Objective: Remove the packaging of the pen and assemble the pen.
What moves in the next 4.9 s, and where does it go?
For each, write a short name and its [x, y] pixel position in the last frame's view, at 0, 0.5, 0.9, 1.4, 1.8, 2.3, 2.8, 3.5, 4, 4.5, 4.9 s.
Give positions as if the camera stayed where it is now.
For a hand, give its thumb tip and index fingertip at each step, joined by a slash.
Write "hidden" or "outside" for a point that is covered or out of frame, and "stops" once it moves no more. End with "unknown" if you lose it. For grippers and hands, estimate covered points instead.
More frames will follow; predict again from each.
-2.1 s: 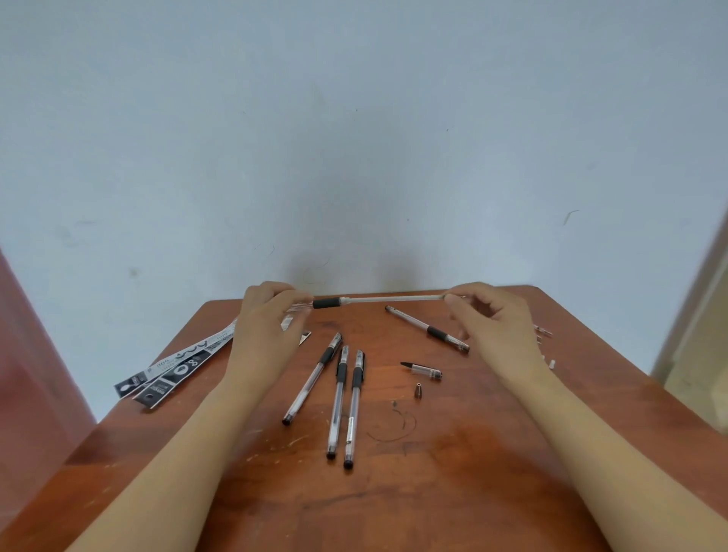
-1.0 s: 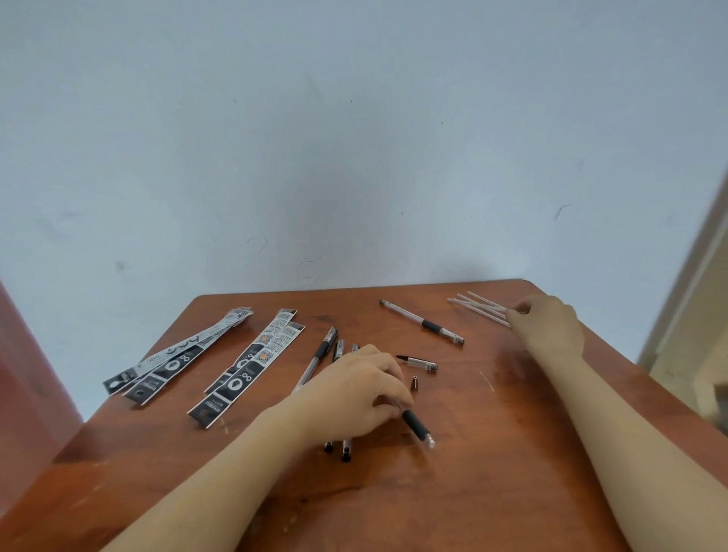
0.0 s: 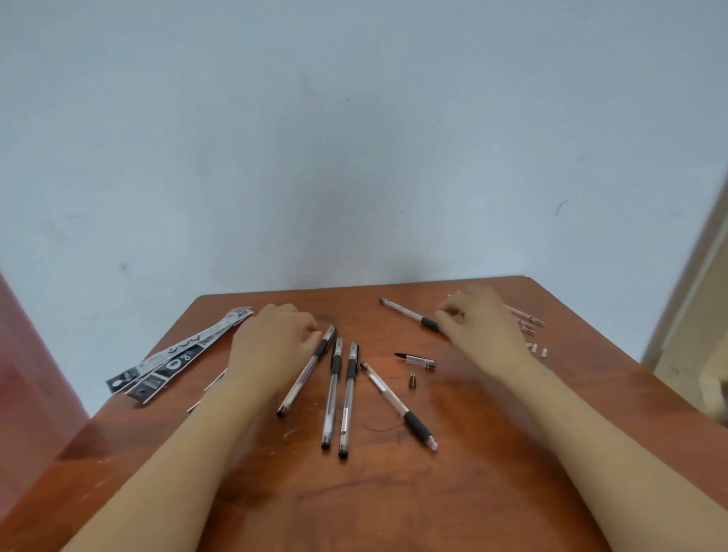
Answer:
black and white refill packet: [253, 368] [256, 368] [272, 368] [314, 328] [341, 343] [338, 338] [329, 325] [331, 330] [333, 332] [316, 319] [279, 315]
black ink refill: hidden hidden hidden hidden hidden hidden hidden hidden hidden [406, 299] [422, 282]
left hand: [318, 317]/[319, 318] [280, 339]/[286, 324] [281, 349]/[284, 337] [328, 317]/[343, 295] [362, 334]/[385, 302] [363, 323]/[371, 318] [347, 313]/[354, 310] [353, 319]/[359, 312] [351, 323]/[363, 315] [332, 309]/[342, 304] [293, 296]/[298, 295]
right hand: [441, 304]/[432, 311] [386, 352]/[384, 340] [384, 347]/[384, 348] [396, 313]/[392, 305] [379, 325]/[387, 280] [394, 314]/[383, 293] [423, 299]/[414, 283] [404, 313]/[392, 308] [396, 314]/[396, 309] [422, 292]/[429, 293] [465, 274]/[475, 282]

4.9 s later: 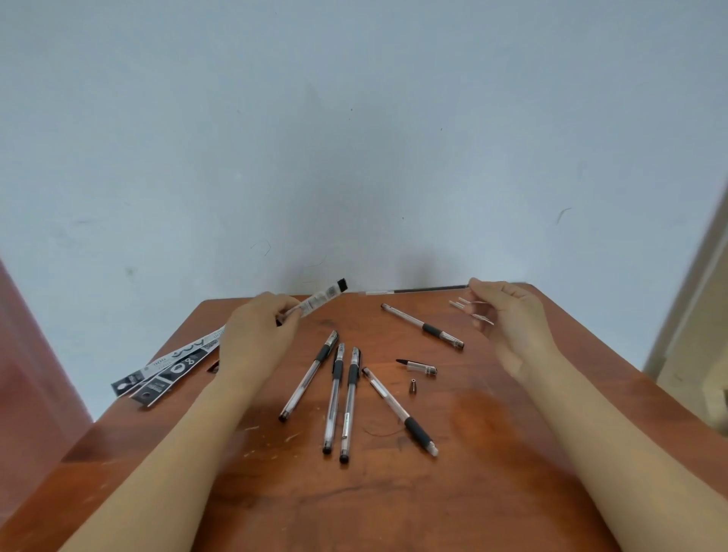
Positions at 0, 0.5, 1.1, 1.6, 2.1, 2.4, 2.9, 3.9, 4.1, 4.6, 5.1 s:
black and white refill packet: [282, 320] [198, 341] [183, 351] stops
black ink refill: [423, 289] [417, 298] [408, 308] [382, 328] [377, 331] [375, 331] [375, 329] [358, 329] [360, 331] [372, 330] [391, 331]
tiny white refill tip protector: hidden hidden hidden hidden [419, 316] [419, 319] [422, 317] [540, 328] [541, 338] [545, 349] [545, 349]
left hand: [296, 302]/[301, 301] [201, 326]/[196, 325] [263, 307]/[268, 304] [373, 340]/[374, 325] [360, 334]/[379, 320] [358, 325]/[380, 303] [354, 323]/[379, 302] [349, 328]/[363, 321] [353, 330]/[365, 322] [365, 334]/[375, 328] [381, 338]/[384, 348]
right hand: [466, 281]/[475, 289] [460, 285]/[467, 293] [449, 293]/[456, 299] [417, 311]/[423, 314] [413, 308]/[416, 320] [412, 313]/[420, 325] [413, 311]/[422, 324] [554, 330]/[551, 333] [553, 340]/[551, 341] [545, 325]/[555, 333] [399, 330]/[402, 337]

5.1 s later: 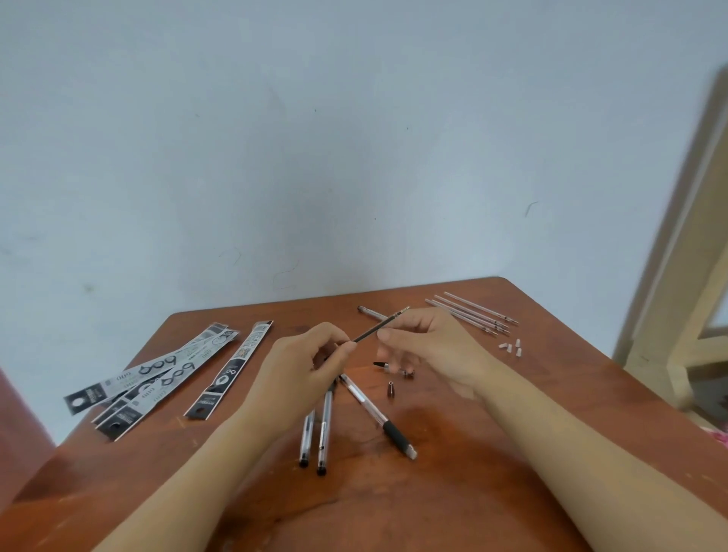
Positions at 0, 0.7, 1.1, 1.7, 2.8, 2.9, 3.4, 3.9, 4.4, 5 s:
clear pen with black grip: [377, 414] [377, 414] [378, 422] [317, 339] [316, 342] [314, 341] [320, 353] [317, 344] [321, 346] [326, 348]
black ink refill: [364, 336] [431, 312] [434, 315] [429, 283] [412, 284] [404, 284] [391, 309] hidden hidden hidden
left hand: [354, 343]/[357, 354] [398, 429]/[412, 413] [407, 436]/[411, 426] [330, 329]/[349, 294] [333, 332]/[351, 294] [329, 332]/[347, 293] [345, 341]/[370, 309] [335, 334]/[352, 316] [339, 337]/[355, 320] [342, 341]/[357, 324]
right hand: [373, 333]/[375, 341] [439, 275]/[434, 285] [441, 278]/[436, 288] [455, 263]/[448, 270] [436, 261]/[428, 267] [427, 265]/[419, 270] [412, 282]/[404, 291] [379, 358]/[378, 360] [375, 386]/[370, 379] [382, 379]/[373, 375]

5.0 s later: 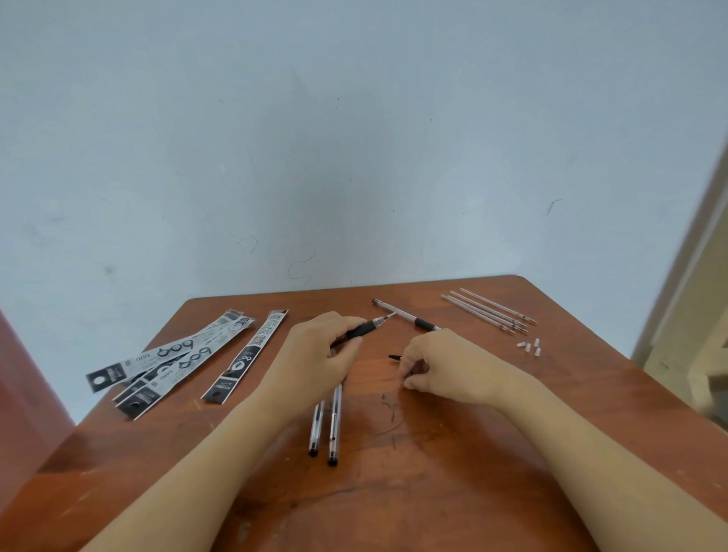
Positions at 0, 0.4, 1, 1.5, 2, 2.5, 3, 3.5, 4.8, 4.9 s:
clear pen with black grip: [344, 338] [340, 337] [345, 341] [344, 339] [348, 344] [351, 348] [349, 346] [352, 348] [339, 335] [329, 333]
metal pen nose cone: [405, 379] [418, 313] [408, 322] [409, 323] [402, 329] [398, 337] [397, 334] [403, 336] [399, 333] [388, 327]
left hand: [359, 332]/[375, 315] [361, 331]/[377, 311] [366, 336]/[384, 310] [364, 335]/[381, 307] [368, 338]/[385, 311] [373, 343]/[389, 319] [370, 340]/[389, 314] [372, 341]/[392, 319] [361, 341]/[369, 333] [350, 343]/[356, 331]
right hand: [398, 372]/[388, 368] [409, 314]/[405, 308] [401, 325]/[396, 318] [400, 327]/[395, 321] [397, 330]/[387, 325] [390, 318]/[406, 350] [393, 332]/[401, 341] [393, 340]/[396, 337] [402, 300]/[397, 339] [413, 299]/[404, 332]

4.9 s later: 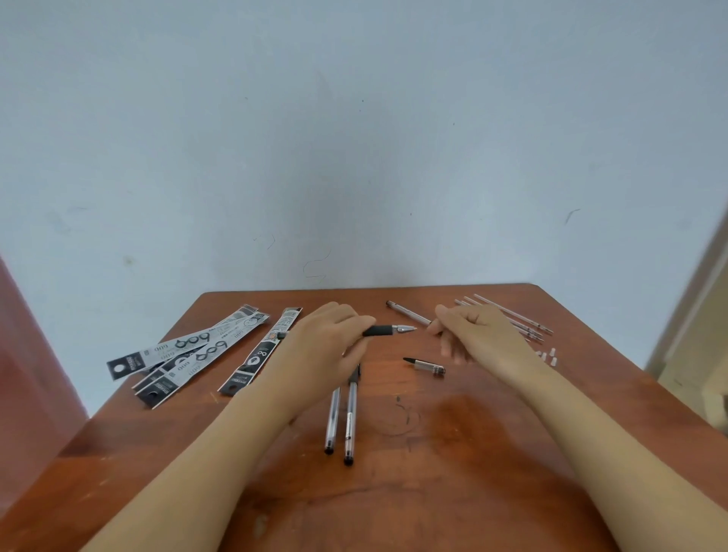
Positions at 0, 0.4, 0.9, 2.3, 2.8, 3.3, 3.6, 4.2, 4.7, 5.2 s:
clear pen with black grip: [347, 332] [328, 333] [337, 339] [351, 349] [358, 354] [358, 348] [354, 330] [414, 326] [417, 394] [390, 416]
metal pen nose cone: [406, 329] [383, 327] [393, 337] hidden hidden hidden hidden hidden hidden hidden
clear pen cap with black clip: [425, 366] [423, 364] [421, 349] [410, 345] [409, 351] [412, 350] [406, 341] [463, 312] [447, 348] [397, 366]
left hand: [367, 343]/[373, 332] [349, 324]/[360, 309] [356, 326]/[369, 307] [368, 339]/[381, 324] [363, 366]/[367, 364] [359, 366]/[370, 356] [359, 334]/[365, 326] [364, 335]/[359, 323] [355, 338]/[357, 325] [366, 354]/[367, 337]
right hand: [432, 303]/[421, 335] [414, 356]/[414, 345] [414, 348]/[416, 346] [406, 349]/[400, 345] [408, 355]/[402, 348] [404, 355]/[403, 351] [397, 346]/[396, 342] [463, 290]/[462, 307] [428, 321]/[439, 348] [427, 322]/[418, 317]

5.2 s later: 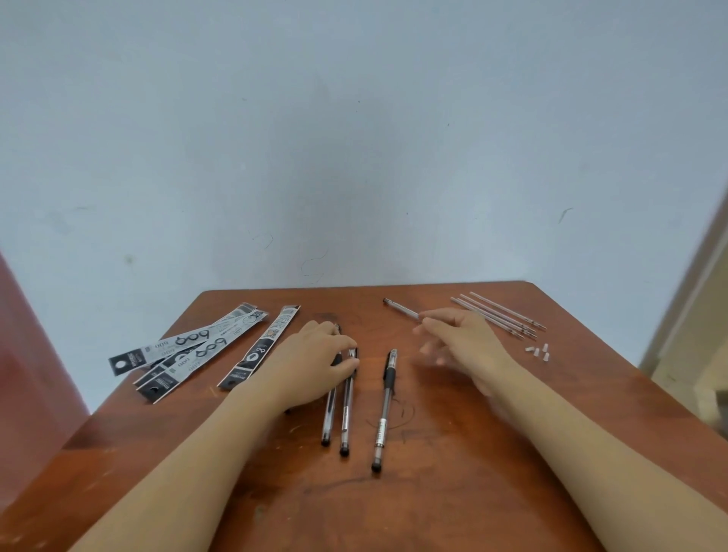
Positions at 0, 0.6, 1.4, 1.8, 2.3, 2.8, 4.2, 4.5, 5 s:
clear pen with black grip: [422, 319] [425, 314] [361, 324] [363, 338] [366, 344] [365, 340] [345, 340] [350, 334] [367, 343]
clear pen cap with black clip: hidden [456, 324] [412, 321] [416, 338] [419, 346] [419, 340] [446, 348] [448, 351] hidden
left hand: [362, 350]/[364, 333] [362, 341]/[365, 323] [358, 334]/[376, 314] [372, 337]/[381, 327] [379, 346]/[386, 343] [375, 343]/[380, 346] [360, 334]/[374, 319] [363, 332]/[376, 313] [382, 343]/[389, 334]
right hand: [423, 319]/[414, 314] [455, 316]/[452, 319] [412, 299]/[419, 341] [397, 330]/[391, 338] [391, 339]/[387, 353] [391, 340]/[381, 350] [433, 346]/[425, 332] [426, 314]/[425, 322] [412, 305]/[418, 351]

